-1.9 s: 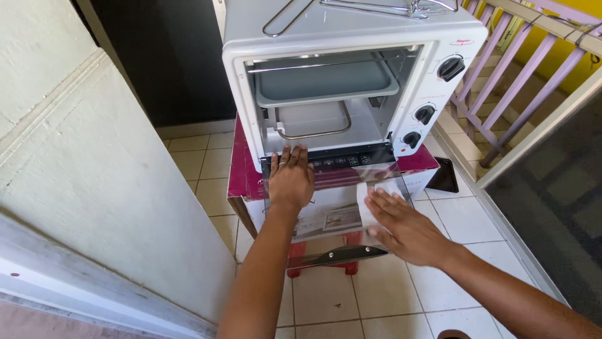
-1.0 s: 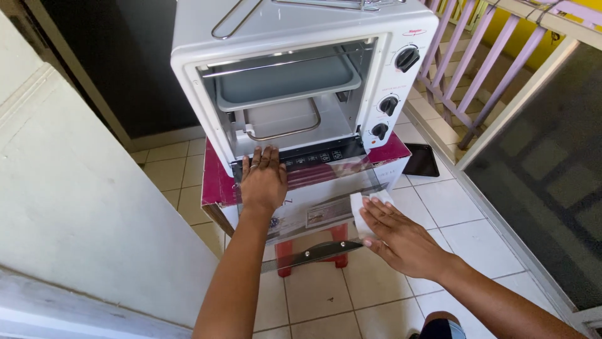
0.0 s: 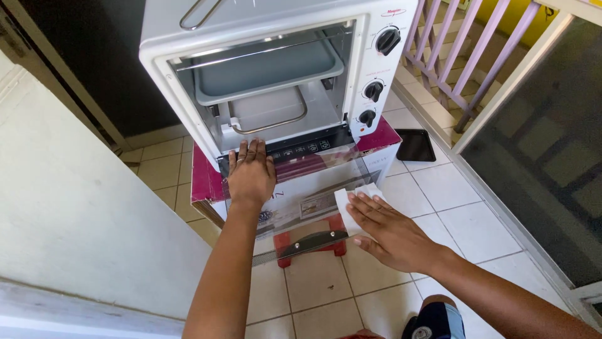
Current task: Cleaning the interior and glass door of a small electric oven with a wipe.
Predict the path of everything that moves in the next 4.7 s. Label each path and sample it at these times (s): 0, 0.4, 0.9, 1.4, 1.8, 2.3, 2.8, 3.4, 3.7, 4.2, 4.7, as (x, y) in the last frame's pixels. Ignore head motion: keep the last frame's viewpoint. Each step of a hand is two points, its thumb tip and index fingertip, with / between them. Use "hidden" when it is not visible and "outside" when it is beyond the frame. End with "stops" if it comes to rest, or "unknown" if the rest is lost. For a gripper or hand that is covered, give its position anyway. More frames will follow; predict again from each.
white cleaning wipe: (360, 208) (332, 151) (352, 207) (339, 173) (336, 169) (337, 169) (313, 166) (331, 149) (308, 178) (348, 235) (339, 163)
right hand: (355, 242)/(348, 204) (321, 172)/(322, 145) (352, 239)/(343, 204) (330, 202)/(327, 170) (325, 197)/(324, 165) (327, 195)/(325, 166) (299, 198)/(303, 161) (321, 176)/(319, 147) (298, 210)/(294, 177) (352, 229)/(338, 227) (343, 148)/(340, 147)

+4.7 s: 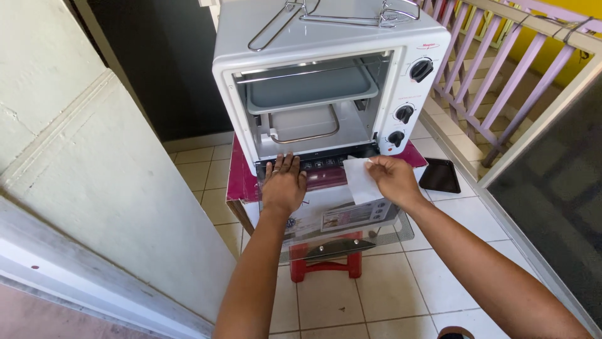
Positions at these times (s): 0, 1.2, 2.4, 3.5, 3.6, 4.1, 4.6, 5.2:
white cleaning wipe: (363, 180) (360, 163) (334, 167) (281, 175) (276, 175) (322, 177) (321, 177) (273, 181)
left hand: (301, 173)/(295, 157) (303, 169)/(295, 155) (301, 168)/(293, 152) (299, 180)/(289, 163) (292, 179)/(281, 163) (339, 189)/(329, 170) (345, 187)/(326, 166) (309, 182)/(282, 166)
right hand: (368, 165)/(365, 165) (350, 186)/(348, 162) (320, 191)/(321, 165) (349, 162)/(347, 146) stops

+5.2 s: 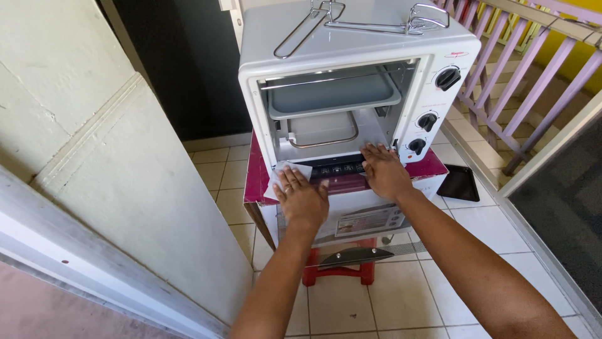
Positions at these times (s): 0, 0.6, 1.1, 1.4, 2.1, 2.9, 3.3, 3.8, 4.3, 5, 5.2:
white cleaning wipe: (288, 181) (312, 174) (342, 194) (320, 177) (321, 184) (311, 172) (344, 207) (311, 174) (339, 191) (368, 219) (353, 207)
left hand: (323, 183)/(297, 167) (336, 183)/(320, 164) (350, 209)/(352, 189) (335, 194)/(329, 174) (336, 201)/(328, 172) (339, 189)/(326, 166) (368, 254)/(359, 210) (338, 194)/(323, 170) (361, 219)/(352, 191) (393, 265)/(382, 223) (373, 241)/(364, 206)

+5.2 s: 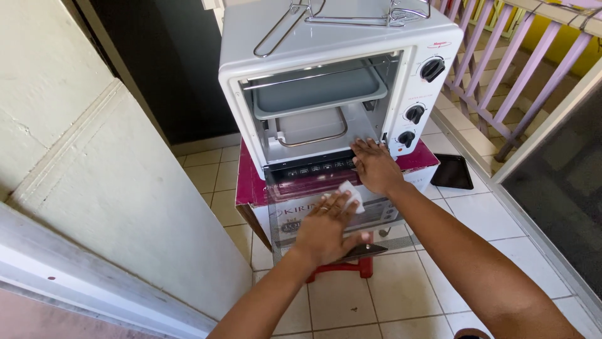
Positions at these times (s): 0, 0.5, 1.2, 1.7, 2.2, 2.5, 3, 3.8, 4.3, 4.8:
white cleaning wipe: (343, 202) (312, 190) (297, 175) (296, 179) (306, 177) (308, 191) (299, 193) (307, 193) (307, 187) (311, 186)
left hand: (364, 235)/(354, 200) (312, 210)/(320, 187) (312, 191)/(303, 169) (275, 198)/(284, 182) (284, 175)/(285, 182) (286, 179)/(278, 185) (306, 209)/(300, 187) (291, 181)/(288, 185) (292, 172)/(297, 175) (299, 171)/(301, 174)
right hand: (355, 159)/(352, 143) (355, 158)/(352, 143) (354, 159)/(351, 144) (319, 185)/(311, 166) (322, 164)/(319, 166) (328, 168)/(326, 158) (324, 185)/(313, 180) (317, 179)/(313, 163) (318, 172)/(312, 169) (313, 177)/(311, 166)

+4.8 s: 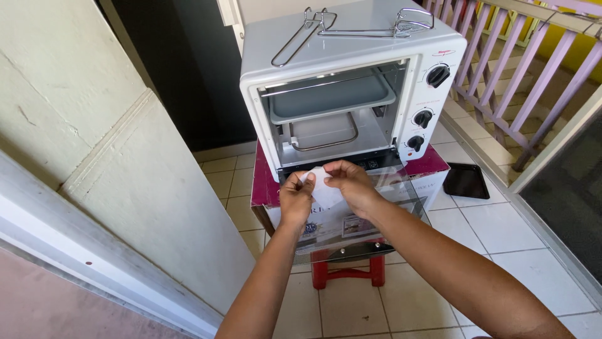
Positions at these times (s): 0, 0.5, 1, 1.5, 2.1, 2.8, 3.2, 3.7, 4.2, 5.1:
white cleaning wipe: (324, 188) (322, 189) (309, 191) (319, 180) (312, 182) (329, 177) (382, 228) (299, 165) (382, 234) (325, 197)
left hand: (312, 174)/(314, 177) (314, 176)/(312, 181) (328, 202)/(316, 183) (345, 192)/(325, 170) (326, 199)/(315, 186) (346, 187)/(333, 170) (386, 250)/(387, 231) (292, 165)/(289, 147) (393, 264)/(399, 243) (313, 177)/(312, 170)
right hand: (325, 179)/(324, 169) (327, 177)/(327, 167) (351, 175)/(353, 156) stops

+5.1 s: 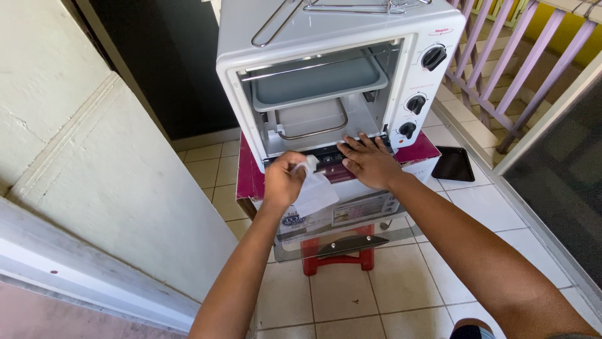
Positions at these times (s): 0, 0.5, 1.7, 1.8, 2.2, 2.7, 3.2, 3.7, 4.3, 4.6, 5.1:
white cleaning wipe: (313, 188) (310, 191) (326, 180) (322, 187) (319, 196) (319, 198) (321, 203) (311, 187) (316, 193) (314, 185) (296, 189)
left hand: (301, 167)/(300, 160) (302, 171)/(296, 158) (304, 157)/(311, 143) (305, 157)/(311, 151) (301, 175)/(305, 169) (304, 168)/(299, 176) (302, 183)/(303, 179) (295, 173)/(296, 171) (307, 195)/(305, 179) (280, 181)/(275, 164) (271, 169)/(275, 177)
right hand: (343, 162)/(339, 145) (344, 162)/(339, 145) (331, 159)/(314, 140) (330, 165)/(316, 150) (321, 155)/(314, 154) (322, 164)/(323, 166) (330, 175)/(329, 173) (323, 171)/(327, 167) (324, 195)/(315, 174) (320, 200)/(314, 175) (302, 216)/(299, 184)

